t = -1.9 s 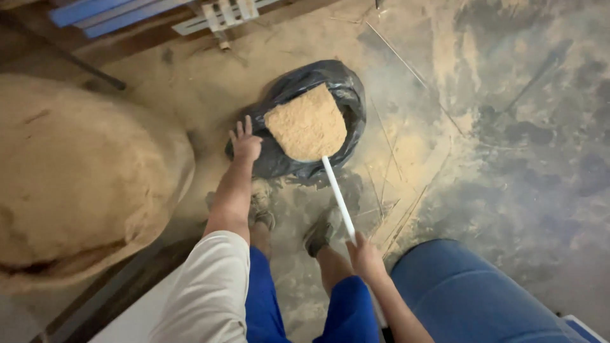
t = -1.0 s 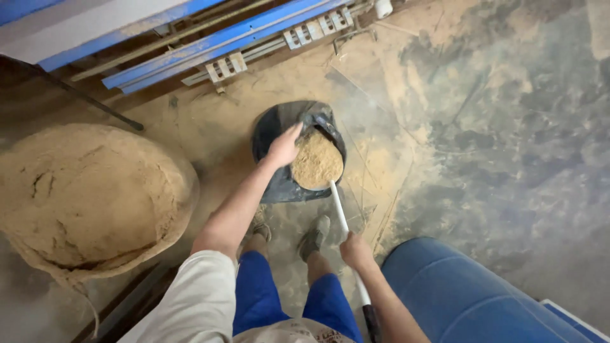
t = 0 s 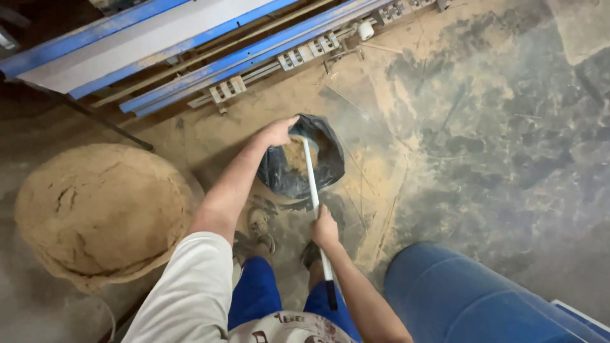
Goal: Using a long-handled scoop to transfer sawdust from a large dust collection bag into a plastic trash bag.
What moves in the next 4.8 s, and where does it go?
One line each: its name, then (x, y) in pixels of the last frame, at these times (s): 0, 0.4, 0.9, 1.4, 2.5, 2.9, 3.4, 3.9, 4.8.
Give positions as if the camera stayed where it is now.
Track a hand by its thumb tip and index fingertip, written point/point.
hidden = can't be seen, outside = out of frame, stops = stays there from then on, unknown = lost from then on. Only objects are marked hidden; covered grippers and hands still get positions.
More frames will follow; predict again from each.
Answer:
blue scoop with long white handle: (308, 157) (307, 155) (309, 174) (310, 191) (218, 215) outside outside (4, 232) (10, 234)
black plastic trash bag: (300, 162) (297, 163) (296, 158) (290, 164) (288, 184) (261, 196) stops
large tan dust collection bag: (107, 213) (107, 213) (107, 213) (107, 213) (107, 213) (107, 213) (124, 219) (119, 219) (96, 243)
left hand: (289, 142)/(299, 117) (283, 141)/(285, 122) (247, 154)/(248, 151) (241, 144)/(237, 145) (246, 204)/(250, 202) (184, 252)/(190, 250) (155, 252)/(163, 251) (160, 258)/(167, 261) (129, 280)/(136, 276)
right hand: (317, 224)/(321, 213) (309, 221)/(313, 213) (307, 227)/(313, 213) (342, 272)/(345, 255) (327, 289)/(310, 278) (149, 307)/(155, 287) (111, 280)/(121, 258) (124, 290)/(140, 272) (78, 266)/(79, 259)

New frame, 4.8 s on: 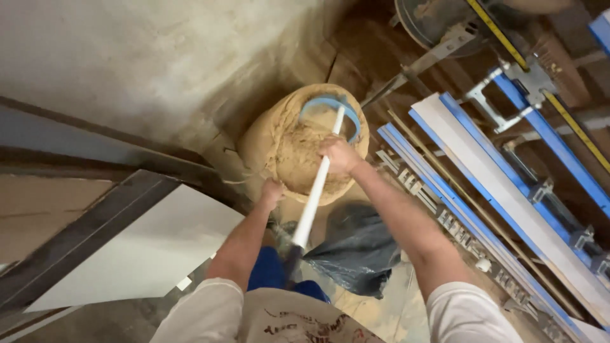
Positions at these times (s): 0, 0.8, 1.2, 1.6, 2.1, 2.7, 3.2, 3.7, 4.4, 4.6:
blue scoop with long white handle: (339, 116) (340, 153) (336, 151) (328, 150) (320, 141) (320, 144) (337, 150) (358, 173) (391, 223) (404, 250)
left hand: (281, 179)/(277, 178) (282, 161)/(276, 170) (294, 169)/(287, 172) (292, 168)/(285, 168) (287, 168)/(281, 173) (281, 168)/(275, 167) (294, 184)/(288, 184) (429, 247)/(420, 237) (416, 326)/(412, 315) outside
right hand: (319, 161)/(325, 160) (349, 144)/(350, 150) (341, 154)/(343, 156) (346, 150)/(350, 148) (334, 138)/(337, 139) (342, 141)/(347, 141) (374, 157)/(375, 169) (389, 193)/(388, 197) (407, 270)/(402, 275) (414, 301)/(400, 305)

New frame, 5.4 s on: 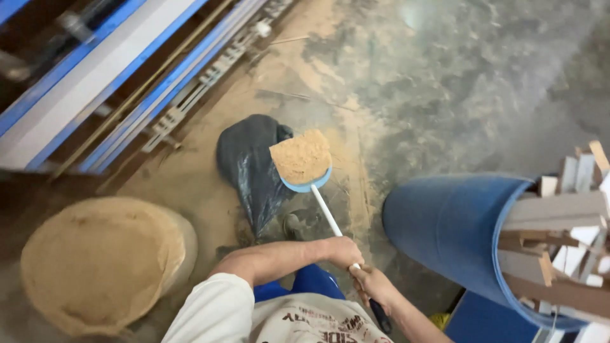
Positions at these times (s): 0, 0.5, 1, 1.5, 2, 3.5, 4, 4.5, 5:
blue scoop with long white handle: (313, 185) (341, 184) (325, 185) (329, 200) (309, 186) (261, 144) (246, 143) (263, 151) (246, 146)
black plastic trash bag: (254, 165) (254, 165) (254, 165) (260, 157) (257, 147) (253, 141) (249, 141) (250, 147) (253, 140)
left hand: (352, 270)/(352, 268) (348, 241)/(344, 236) (276, 227)/(268, 220) (251, 193)/(252, 188) (238, 155)/(235, 153) (209, 140)/(211, 146) (207, 137)/(206, 137) (225, 113)/(227, 120) (215, 119)/(217, 124)
right hand: (351, 267)/(356, 278) (359, 264)/(364, 275) (350, 264)/(354, 273) (359, 282)/(361, 289) (342, 262)/(346, 272) (316, 180)/(319, 186) (311, 180)/(313, 186) (298, 193)/(303, 200) (276, 211)/(282, 204)

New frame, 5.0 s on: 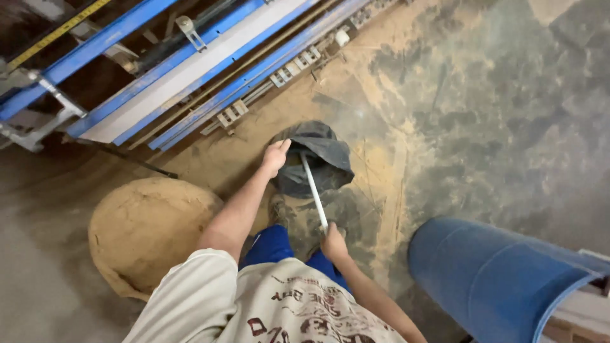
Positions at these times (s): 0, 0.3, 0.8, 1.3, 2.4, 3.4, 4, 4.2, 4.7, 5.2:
blue scoop with long white handle: (307, 170) (310, 172) (307, 175) (301, 182) (314, 168) (374, 200) (260, 289) (239, 333) (181, 276) (150, 220)
black plastic trash bag: (312, 160) (308, 157) (305, 160) (307, 161) (304, 162) (303, 179) (300, 172) stops
left hand: (288, 142)/(287, 144) (288, 141)/(287, 144) (284, 136)/(284, 139) (275, 128)/(275, 132) (271, 160)/(272, 173) (275, 189)/(271, 186) (336, 269)/(325, 278) (289, 298)/(281, 306) (167, 298)/(177, 301) (44, 326)/(61, 332)
right hand: (322, 241)/(329, 236) (322, 247)/(327, 239) (322, 253)/(329, 242) (338, 290)/(347, 290) (341, 278)/(348, 283) (487, 336)/(480, 336) (385, 340)/outside (308, 319)/(304, 308) (217, 253)/(219, 247) (187, 198)/(186, 197)

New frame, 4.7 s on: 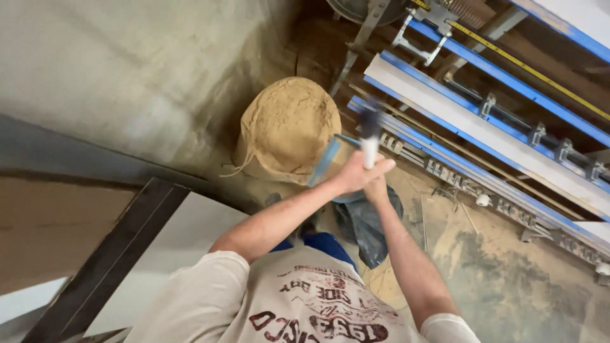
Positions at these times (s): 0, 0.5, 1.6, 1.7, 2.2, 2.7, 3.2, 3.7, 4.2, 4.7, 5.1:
blue scoop with long white handle: (355, 167) (352, 124) (310, 100) (308, 101) (320, 111) (304, 117) (310, 110) (308, 120) (313, 138) (302, 131) (296, 135)
large tan dust collection bag: (290, 130) (290, 130) (290, 130) (290, 130) (290, 130) (290, 130) (290, 130) (290, 130) (291, 147) (290, 150) (289, 145)
left hand: (387, 168)/(377, 175) (298, 89)/(298, 102) (214, 122)/(225, 136) (210, 132)/(222, 144) (225, 109)/(234, 123) (226, 110)/(234, 123) (320, 103)/(315, 107) (316, 119)/(310, 109) (265, 158)/(260, 158) (267, 168)/(261, 167) (262, 152)/(258, 158)
right hand: (353, 184)/(362, 184) (349, 140)/(346, 139) (295, 122)/(299, 126) (291, 128)/(296, 130) (306, 134)/(309, 135) (288, 145)/(288, 144) (312, 135)/(311, 130) (323, 145)/(322, 144) (312, 142)/(313, 142) (342, 136)/(343, 136) (313, 142)/(316, 141)

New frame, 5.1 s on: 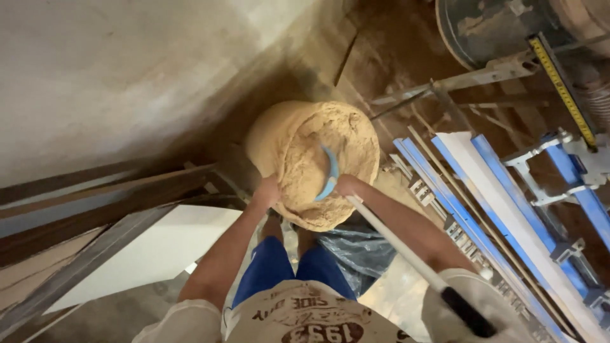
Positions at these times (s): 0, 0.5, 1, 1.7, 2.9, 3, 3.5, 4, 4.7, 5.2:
blue scoop with long white handle: (333, 181) (324, 182) (327, 183) (340, 205) (364, 341) (358, 342) (342, 341) outside (327, 336) outside
black plastic trash bag: (360, 250) (360, 250) (360, 250) (360, 250) (360, 250) (360, 250) (360, 250) (360, 250) (375, 265) (394, 292)
left hand: (285, 180)/(278, 179) (271, 184)/(266, 179) (275, 190)/(266, 188) (260, 203)/(256, 197) (309, 263)/(305, 259) (307, 263)/(305, 260) (307, 235)/(307, 228) (317, 253)/(318, 248) (354, 265)/(359, 265) (395, 317)/(407, 322)
right hand: (350, 203)/(353, 196) (349, 213)/(353, 204) (366, 217)/(370, 218) (367, 255)/(376, 253) outside outside outside outside outside outside

